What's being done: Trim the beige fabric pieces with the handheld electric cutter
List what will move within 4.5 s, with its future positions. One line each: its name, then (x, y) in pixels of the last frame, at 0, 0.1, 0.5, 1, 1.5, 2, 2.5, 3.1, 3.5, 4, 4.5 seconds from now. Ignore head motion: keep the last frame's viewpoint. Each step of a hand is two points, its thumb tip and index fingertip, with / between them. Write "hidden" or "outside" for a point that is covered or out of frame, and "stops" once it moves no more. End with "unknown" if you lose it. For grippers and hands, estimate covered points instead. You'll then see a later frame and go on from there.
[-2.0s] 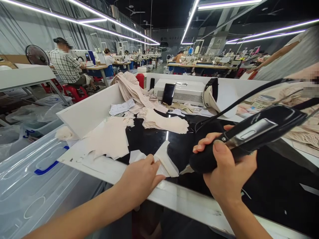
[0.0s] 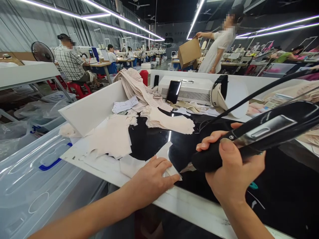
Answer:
black handheld electric cutter: (257, 135) (256, 133) (250, 135) (242, 130) (256, 142) (255, 142) (247, 136) (255, 143) (253, 142) (241, 143) (239, 145)
beige fabric piece: (154, 166) (154, 166) (155, 168) (156, 168) (159, 174) (158, 174) (160, 174) (164, 184) (158, 188) stops
left hand: (172, 180)/(178, 177) (172, 180)/(178, 178) (172, 180)/(180, 177) (177, 188)/(181, 180) (180, 191)/(177, 183) (172, 188)/(175, 182) (173, 188)/(176, 179) (182, 198)/(177, 180) (163, 168)/(171, 170) (159, 167)/(166, 170) (161, 181)/(170, 174)
right hand: (214, 134)/(233, 128) (212, 133)/(230, 126) (205, 134)/(224, 128) (198, 130)/(217, 126) (204, 140)/(225, 132) (207, 139)/(228, 130) (201, 135)/(222, 128) (205, 140)/(226, 131) (209, 138)/(228, 132) (200, 141)/(218, 135) (198, 142)/(215, 136)

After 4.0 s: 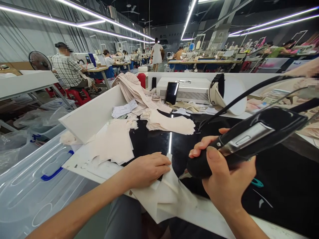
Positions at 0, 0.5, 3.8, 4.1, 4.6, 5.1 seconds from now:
black handheld electric cutter: (243, 141) (241, 143) (267, 118) stops
beige fabric piece: (162, 191) (162, 192) (168, 121) (167, 116) (165, 122) (169, 121)
left hand: (162, 170)/(170, 172) (165, 184)/(174, 176) (158, 111)/(154, 119) (152, 108)/(150, 113) (153, 115)/(150, 115) (164, 117)/(164, 115)
right hand: (203, 143)/(220, 135) (201, 144)/(217, 136) (165, 118)/(166, 125) (173, 116)/(174, 118) (175, 121)/(173, 120) (164, 124)/(161, 119)

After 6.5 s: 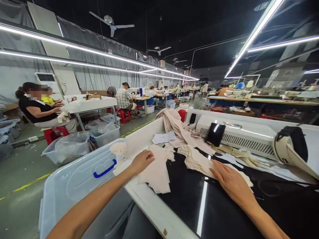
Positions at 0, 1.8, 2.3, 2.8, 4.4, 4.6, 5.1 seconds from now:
beige fabric piece: (154, 167) (200, 227) outside (193, 213) (203, 222) (204, 220) (215, 225)
left hand: (153, 159)/(152, 160) (190, 185)/(179, 192) (214, 222)/(197, 222) (198, 203)/(188, 203) (199, 221)/(200, 222) (199, 220)/(200, 222) (209, 230)/(208, 228)

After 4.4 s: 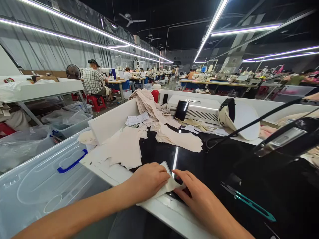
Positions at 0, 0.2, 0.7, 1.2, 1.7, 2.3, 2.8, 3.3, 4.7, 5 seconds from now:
black handheld electric cutter: (277, 146) (277, 146) (277, 146) (268, 143) (262, 141) (243, 143) (241, 143) (239, 145) (240, 146) (237, 145)
beige fabric piece: (163, 182) (164, 180) (171, 182) (173, 195) (174, 196) (170, 197) (170, 197) stops
left hand: (166, 181)/(166, 182) (166, 181)/(167, 182) (172, 185)/(172, 184) (189, 207)/(188, 199) (196, 207)/(192, 198) (194, 207)/(193, 199) (195, 205)/(193, 199) (195, 201)/(194, 194) (192, 199)/(191, 197) (193, 200)/(190, 197)

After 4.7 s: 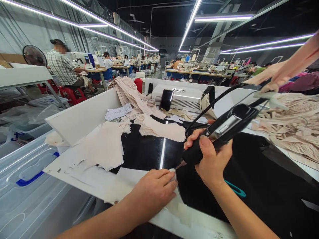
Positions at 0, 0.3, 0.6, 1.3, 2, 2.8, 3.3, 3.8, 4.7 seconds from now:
black handheld electric cutter: (220, 133) (217, 133) (215, 134) (212, 134) (222, 139) (228, 143) (217, 148) (234, 145) (250, 159)
beige fabric piece: (154, 189) (153, 189) (153, 190) (153, 189) (143, 177) (134, 172) (133, 172) (133, 172) (134, 169)
left hand: (177, 189)/(175, 186) (177, 189)/(174, 186) (175, 188)/(174, 187) (176, 190)/(175, 186) (159, 171)/(161, 167) (154, 176)/(158, 174) (159, 179)/(157, 180) (160, 171)/(157, 178) (167, 168)/(166, 164)
right hand: (197, 133)/(204, 127) (195, 134)/(203, 128) (194, 134)/(203, 127) (189, 134)/(200, 125) (198, 138)/(208, 131) (201, 142)/(210, 133) (188, 148)/(202, 141) (203, 144)/(216, 143) (218, 155)/(228, 158)

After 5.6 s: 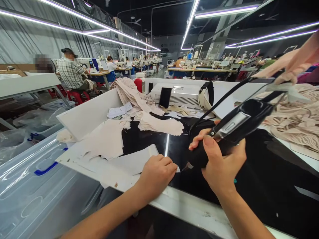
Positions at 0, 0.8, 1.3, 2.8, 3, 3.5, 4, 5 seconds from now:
black handheld electric cutter: (230, 131) (229, 128) (225, 129) (234, 134) (227, 126) (215, 126) (227, 129) (232, 135)
right hand: (200, 132)/(213, 134) (197, 130)/(212, 125) (196, 131)/(208, 129) (202, 136)/(220, 128) (196, 130)/(213, 123) (184, 129)/(203, 121) (196, 132)/(215, 125) (198, 136)/(216, 127)

